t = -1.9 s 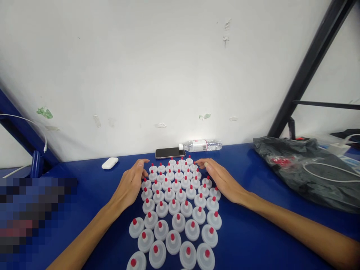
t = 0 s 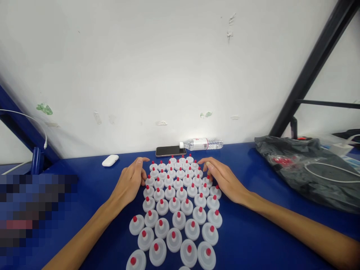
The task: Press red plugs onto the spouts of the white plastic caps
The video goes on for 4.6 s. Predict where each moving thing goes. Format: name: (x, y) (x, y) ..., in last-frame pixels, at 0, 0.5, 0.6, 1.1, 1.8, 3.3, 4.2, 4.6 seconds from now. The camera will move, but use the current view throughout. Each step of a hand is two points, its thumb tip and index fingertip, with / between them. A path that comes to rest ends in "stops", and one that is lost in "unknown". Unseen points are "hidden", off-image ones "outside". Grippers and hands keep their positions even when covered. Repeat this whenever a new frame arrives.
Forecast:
right hand: (209, 164)/(199, 165) (208, 165)/(199, 166) (208, 165)/(199, 166) (208, 165)/(198, 166) (207, 165)/(197, 167) (202, 179)/(188, 171) (201, 191)/(185, 172) (207, 183)/(189, 169)

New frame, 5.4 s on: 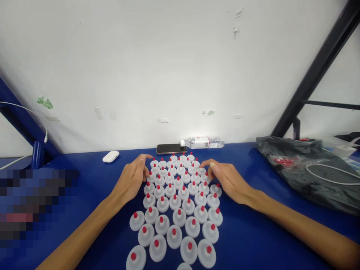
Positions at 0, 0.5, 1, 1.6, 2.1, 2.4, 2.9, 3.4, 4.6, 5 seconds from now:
white plastic cap with red plug: (178, 183) (178, 183) (178, 183) (178, 183) (180, 184) (164, 163) (144, 162) (160, 156) stops
left hand: (145, 155)/(154, 160) (145, 155)/(153, 159) (151, 160)/(158, 162) (173, 183)/(185, 180) (176, 188)/(187, 182) (152, 162)/(166, 159) (146, 154)/(148, 157) (146, 155)/(155, 150) (160, 165)/(166, 158) (165, 172)/(172, 162)
right hand: (212, 165)/(200, 169) (211, 167)/(200, 174) (212, 168)/(199, 171) (210, 170)/(197, 173) (209, 170)/(196, 174) (210, 168)/(197, 172) (212, 161)/(201, 167) (211, 163)/(200, 168) (201, 181)/(190, 168) (199, 195)/(197, 180)

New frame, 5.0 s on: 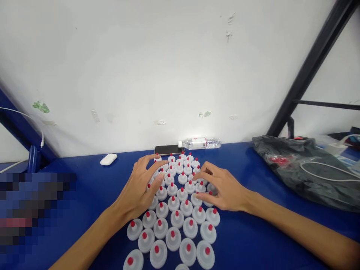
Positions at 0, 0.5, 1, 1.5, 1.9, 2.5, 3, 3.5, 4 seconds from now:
white plastic spout cap: (196, 199) (194, 189) (190, 180) (192, 187) (140, 157) (137, 175) stops
white plastic spout cap: (202, 179) (202, 179) (202, 179) (202, 179) (202, 179) (202, 178) (197, 184) (194, 196) hidden
small red plug: (197, 194) (198, 183) (200, 177) hidden hidden hidden hidden hidden (211, 170)
small red plug: hidden hidden hidden hidden (205, 173) (204, 172) (203, 177) (201, 191) hidden
left hand: (161, 174)/(169, 164) (163, 175)/(169, 166) (201, 191)/(198, 176) (189, 187)/(186, 191) (150, 156)/(146, 158) (152, 168)/(146, 171) (198, 192)/(195, 171) (203, 204)/(198, 204) unknown
right hand: (196, 195)/(194, 181) (196, 188)/(193, 185) (197, 178)/(198, 180) (204, 177)/(209, 189) (212, 162)/(210, 164) (203, 172)/(208, 179) (205, 172)/(206, 179) (202, 190)/(211, 202) (222, 155)/(227, 168)

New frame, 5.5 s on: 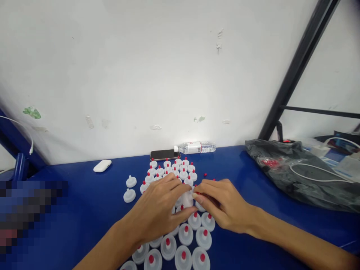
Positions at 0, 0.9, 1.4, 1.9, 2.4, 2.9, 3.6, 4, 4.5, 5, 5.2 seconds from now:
white plastic spout cap: (188, 198) (176, 210) (137, 167) (140, 176) stops
white plastic spout cap: (201, 205) (201, 205) (201, 205) (201, 204) (202, 196) (192, 197) (189, 198) (139, 158) (121, 168) hidden hidden
white plastic spout cap: (194, 192) (194, 192) (194, 192) (194, 192) (194, 192) (194, 192) (194, 192) (194, 192) (194, 192) (195, 179) (191, 179)
small red plug: (196, 195) hidden hidden (209, 176) stops
small red plug: (195, 187) (195, 187) (195, 187) (195, 187) (195, 187) (195, 187) (195, 187) (195, 187) (195, 187) (198, 175) (196, 176)
left hand: (194, 208)/(192, 192) (181, 210)/(169, 224) (147, 164)/(144, 166) (147, 170)/(144, 169) (147, 168)/(143, 168) (194, 213)/(189, 188) (186, 199)/(190, 196) (150, 160)/(147, 170) (131, 166)/(126, 165) (127, 172)/(121, 171) (127, 172)/(120, 172)
right hand: (196, 198)/(198, 203) (209, 191)/(215, 208) (202, 177)/(200, 177) (198, 195)/(215, 201) (201, 189)/(218, 196) (197, 193)/(197, 197) (193, 189)/(210, 202) (211, 159)/(213, 170) (196, 181)/(193, 179) (199, 176)/(198, 177) (199, 179)/(195, 179)

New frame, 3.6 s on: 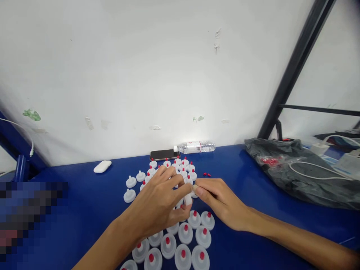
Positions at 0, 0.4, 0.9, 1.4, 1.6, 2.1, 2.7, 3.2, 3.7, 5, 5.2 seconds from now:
white plastic spout cap: (188, 197) (139, 158) (122, 168) hidden hidden hidden (122, 181) stops
white plastic spout cap: (194, 191) (194, 191) (194, 191) (195, 178) (191, 178) (184, 184) (184, 196) (178, 192) (131, 161) (114, 195) (114, 195)
white plastic spout cap: (188, 181) (188, 181) (188, 181) (188, 181) (188, 181) (188, 181) (188, 181) (188, 181) (188, 181) (185, 198) (185, 197)
small red plug: (195, 186) (195, 186) (195, 186) (198, 174) (196, 175) (190, 181) hidden hidden (197, 181) stops
small red plug: (189, 177) (189, 177) (189, 177) (189, 177) (189, 177) (189, 177) (189, 177) (189, 177) (189, 177) (194, 196) (194, 194)
left hand: (186, 198)/(189, 195) (150, 160)/(147, 170) (131, 166)/(127, 165) (128, 172)/(122, 171) (128, 173)/(120, 172) (159, 173)/(156, 164) (182, 194)/(188, 187) (175, 187)/(175, 185) (140, 160)/(136, 160) (191, 204)/(190, 183) (186, 198)/(189, 186)
right hand: (193, 188)/(210, 201) (210, 158)/(212, 169) (196, 180)/(193, 178) (199, 175)/(198, 176) (198, 178)/(195, 178) (196, 186)/(189, 185) (191, 197)/(189, 196) (200, 182)/(201, 182) (203, 183)/(195, 179) (201, 198)/(195, 199) (196, 201)/(191, 195)

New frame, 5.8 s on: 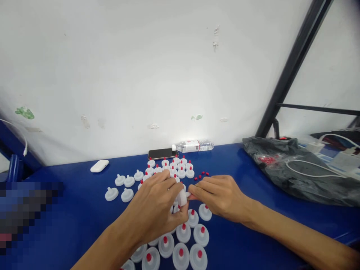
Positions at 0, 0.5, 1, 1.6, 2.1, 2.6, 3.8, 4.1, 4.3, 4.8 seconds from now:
white plastic spout cap: (182, 197) (134, 157) (132, 174) (136, 184) (134, 187) stops
white plastic spout cap: (181, 189) (181, 189) (181, 189) (191, 194) (189, 193) (180, 194) (143, 167) (138, 169) (128, 172) (119, 185)
small red plug: (181, 184) (181, 184) (186, 186) (192, 188) (191, 187) (190, 194) (197, 181) (197, 185) hidden hidden
left hand: (180, 197)/(178, 198) (141, 158)/(138, 154) (139, 171)/(135, 175) (140, 179)/(135, 180) (139, 180)/(133, 181) (183, 205)/(183, 184) (150, 169)/(149, 162) (145, 170)/(142, 168) (134, 174)/(133, 172) (123, 187)/(120, 184)
right hand: (193, 192)/(193, 190) (199, 185)/(191, 179) (194, 195)/(178, 187) (193, 191)/(187, 189) (193, 192)/(190, 191) (193, 198)/(189, 198) (199, 182)/(191, 178) (199, 181)/(191, 179) (197, 183)/(189, 183) (197, 186)/(187, 185)

